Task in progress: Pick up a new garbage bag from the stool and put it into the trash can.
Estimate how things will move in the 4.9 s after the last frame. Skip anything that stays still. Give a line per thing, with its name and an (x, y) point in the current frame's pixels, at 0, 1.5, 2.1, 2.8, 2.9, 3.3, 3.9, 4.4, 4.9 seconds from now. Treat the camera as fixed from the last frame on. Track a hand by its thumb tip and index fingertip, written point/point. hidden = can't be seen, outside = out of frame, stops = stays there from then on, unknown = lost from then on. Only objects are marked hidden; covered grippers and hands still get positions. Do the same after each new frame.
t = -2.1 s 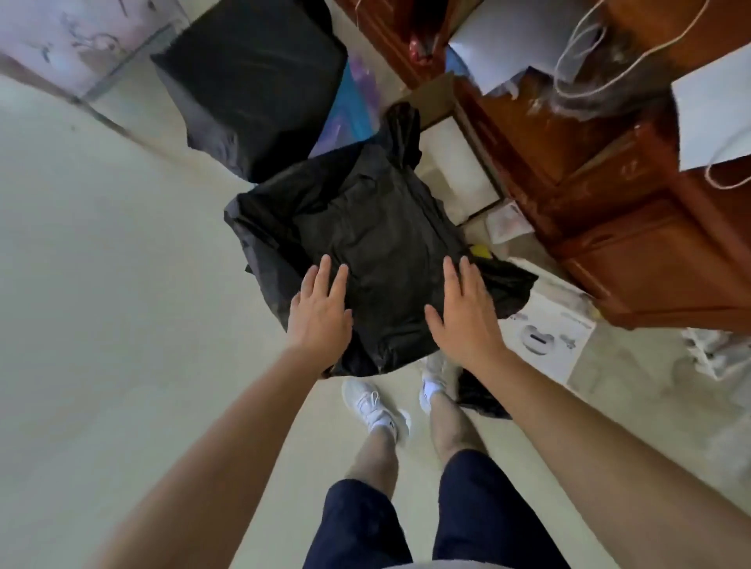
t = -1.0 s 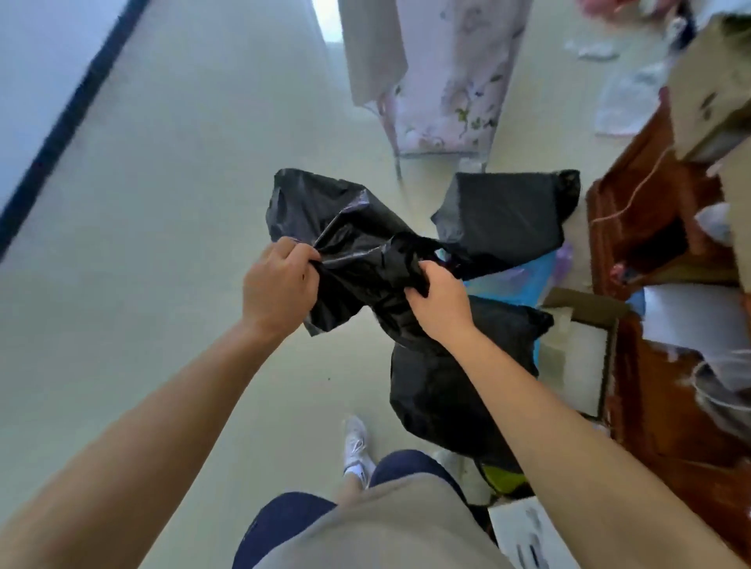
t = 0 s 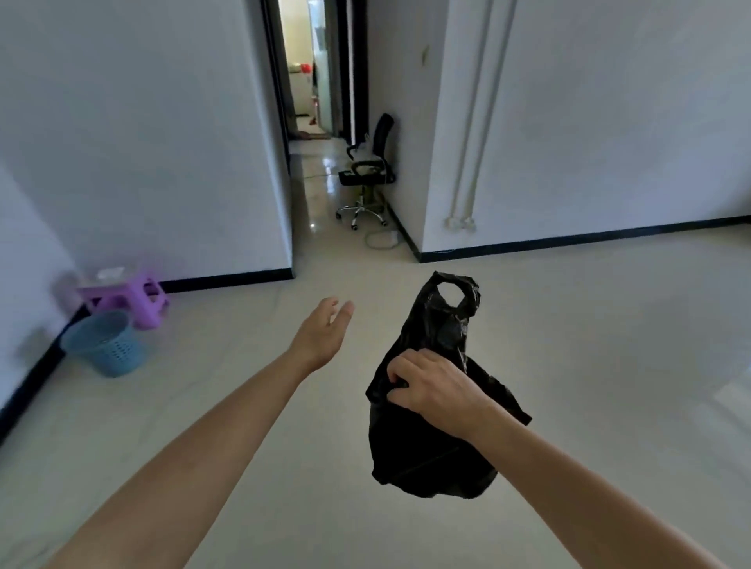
empty black garbage bag: (432, 417) (87, 285) (41, 217) outside outside outside (49, 285) (71, 301) (97, 320)
left hand: (351, 302)/(340, 298) (52, 283)/(45, 284) outside outside outside outside (25, 311)/(16, 316) (52, 316)/(51, 322) (78, 331)/(74, 335)
right hand: (403, 387)/(402, 394) (116, 252)/(103, 250) (73, 217)/(63, 218) (4, 206)/outside (0, 205)/outside outside (54, 283)/(69, 280) (80, 298)/(74, 303) (118, 320)/(116, 315)

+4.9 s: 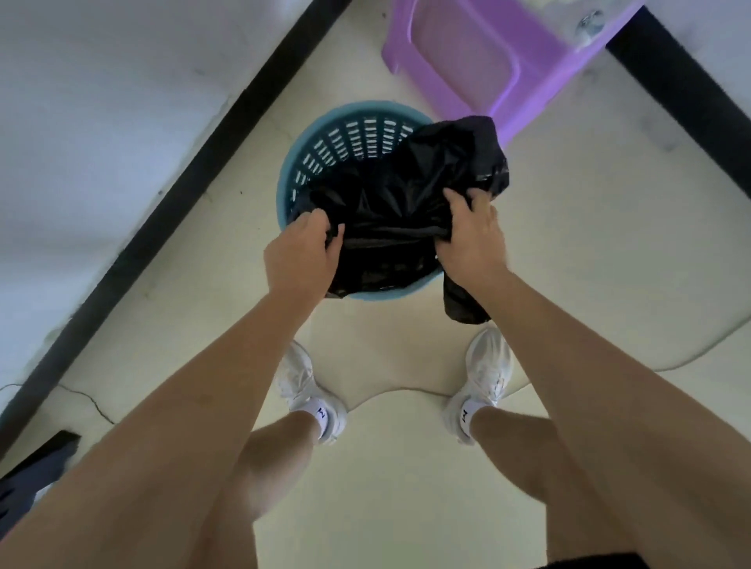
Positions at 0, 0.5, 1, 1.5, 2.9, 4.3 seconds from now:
empty black garbage bag: (399, 217) (379, 167) (374, 140) (385, 148) (357, 128) (385, 148)
left hand: (337, 224)/(320, 238) (339, 128)/(319, 134) (330, 119)/(320, 112) (352, 117)/(330, 121) (282, 64)/(272, 70) (330, 100)/(311, 71)
right hand: (442, 240)/(450, 190) (409, 169)/(409, 158) (427, 123)/(422, 108) (441, 136)/(433, 128) (434, 82)/(434, 59) (470, 99)/(460, 102)

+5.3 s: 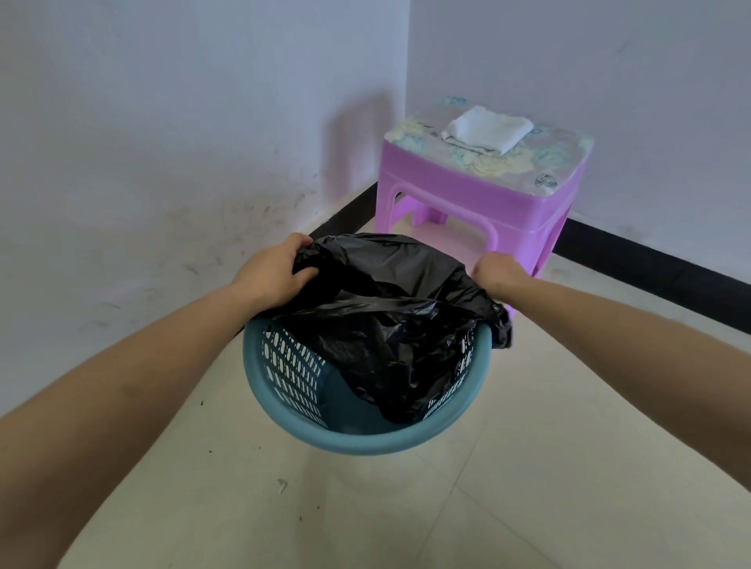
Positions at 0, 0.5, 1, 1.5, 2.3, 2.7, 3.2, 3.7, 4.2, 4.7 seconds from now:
empty black garbage bag: (387, 314) (378, 320) (363, 283) (372, 266) (372, 292) (386, 283) (370, 283) (364, 286) (365, 289) (376, 282)
left hand: (315, 269)/(309, 242) (318, 290)/(308, 296) (310, 256)/(300, 259) (355, 319)/(343, 300) (339, 387)/(335, 384) (314, 275)/(309, 264) (300, 288)/(307, 291) (269, 243)/(251, 233) (326, 297)/(306, 258) (332, 299)/(332, 262)
right hand: (480, 278)/(479, 285) (406, 247)/(405, 254) (408, 232)/(409, 226) (423, 287)/(416, 279) (461, 365)/(438, 356) (482, 258)/(468, 261) (430, 282)/(456, 228) (425, 242)/(435, 180) (385, 269)/(369, 246) (428, 287)/(436, 280)

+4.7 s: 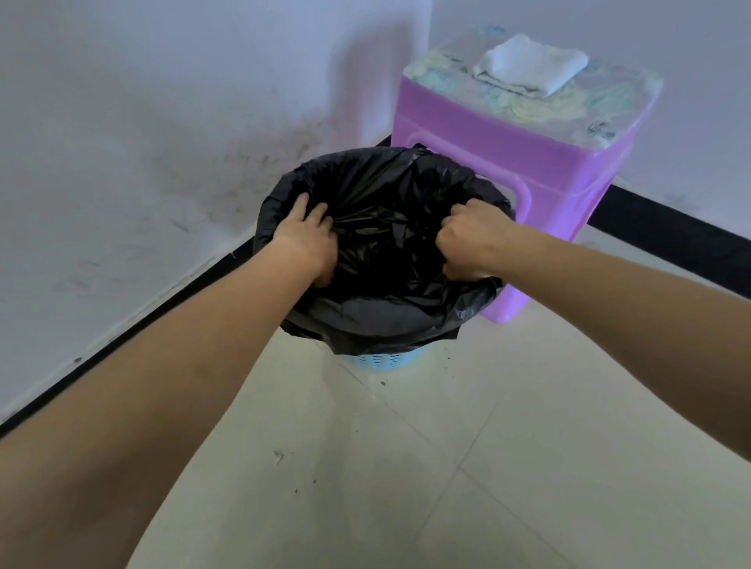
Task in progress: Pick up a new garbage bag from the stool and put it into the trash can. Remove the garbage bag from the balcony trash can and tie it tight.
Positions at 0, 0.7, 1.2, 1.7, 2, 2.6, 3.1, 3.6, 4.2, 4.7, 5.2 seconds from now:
empty black garbage bag: (385, 249) (373, 243) (370, 225) (370, 225) (370, 225) (370, 225) hidden hidden hidden hidden hidden
left hand: (335, 266)/(337, 224) (311, 228)/(276, 189) (337, 224)/(307, 184) unknown
right hand: (445, 257)/(454, 249) (445, 214)/(453, 175) (426, 210)/(442, 169) unknown

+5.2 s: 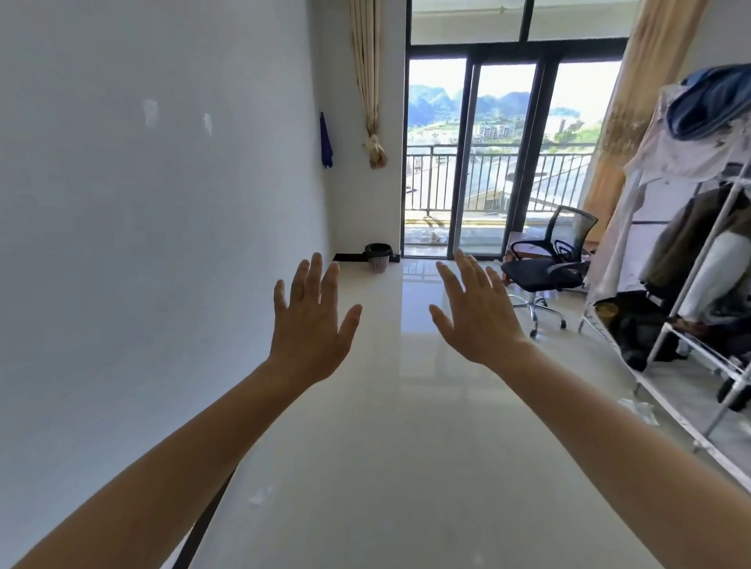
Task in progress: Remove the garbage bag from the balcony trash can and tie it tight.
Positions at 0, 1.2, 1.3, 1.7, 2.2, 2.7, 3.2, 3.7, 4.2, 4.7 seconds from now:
left hand: (354, 305)/(330, 264) (393, 181)/(387, 173) (394, 177)/(388, 170) (398, 176)/(392, 172) (376, 176)/(371, 173) (378, 180)/(375, 178) (377, 200)/(374, 200) (367, 237)/(362, 241) (362, 253)/(361, 258) (362, 243)/(362, 244)
right hand: (434, 305)/(445, 262) (416, 191)/(419, 181) (417, 186)/(421, 177) (414, 179)/(417, 175) (392, 178)/(395, 176) (394, 184)/(398, 182) (394, 200)/(398, 202) (391, 238)/(395, 243) (392, 252)/(391, 258) (384, 250)/(385, 251)

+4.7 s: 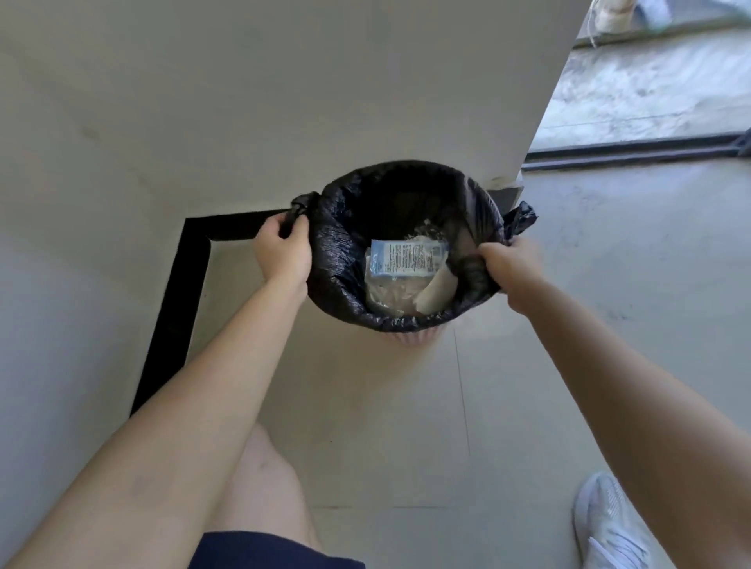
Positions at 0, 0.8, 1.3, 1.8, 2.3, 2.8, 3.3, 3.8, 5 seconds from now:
black garbage bag with trash: (405, 246) (434, 228) (434, 255) (451, 254) (436, 266) (445, 255) (423, 263) (441, 285) (446, 272)
left hand: (301, 215)/(300, 217) (351, 119)/(346, 110) (355, 156)/(332, 166) (445, 254)/(344, 198) (406, 188)/(389, 195) (294, 146)/(327, 179) (331, 59)/(353, 142) (454, 209)/(459, 191) (316, 160)/(381, 191)
right hand: (475, 249)/(477, 250) (593, 146)/(575, 144) (521, 205)/(566, 195) (508, 261)/(526, 254) (470, 239)/(481, 226) (609, 196)/(600, 206) (496, 273)/(486, 259) (462, 245)/(486, 274) (573, 187)/(547, 215)

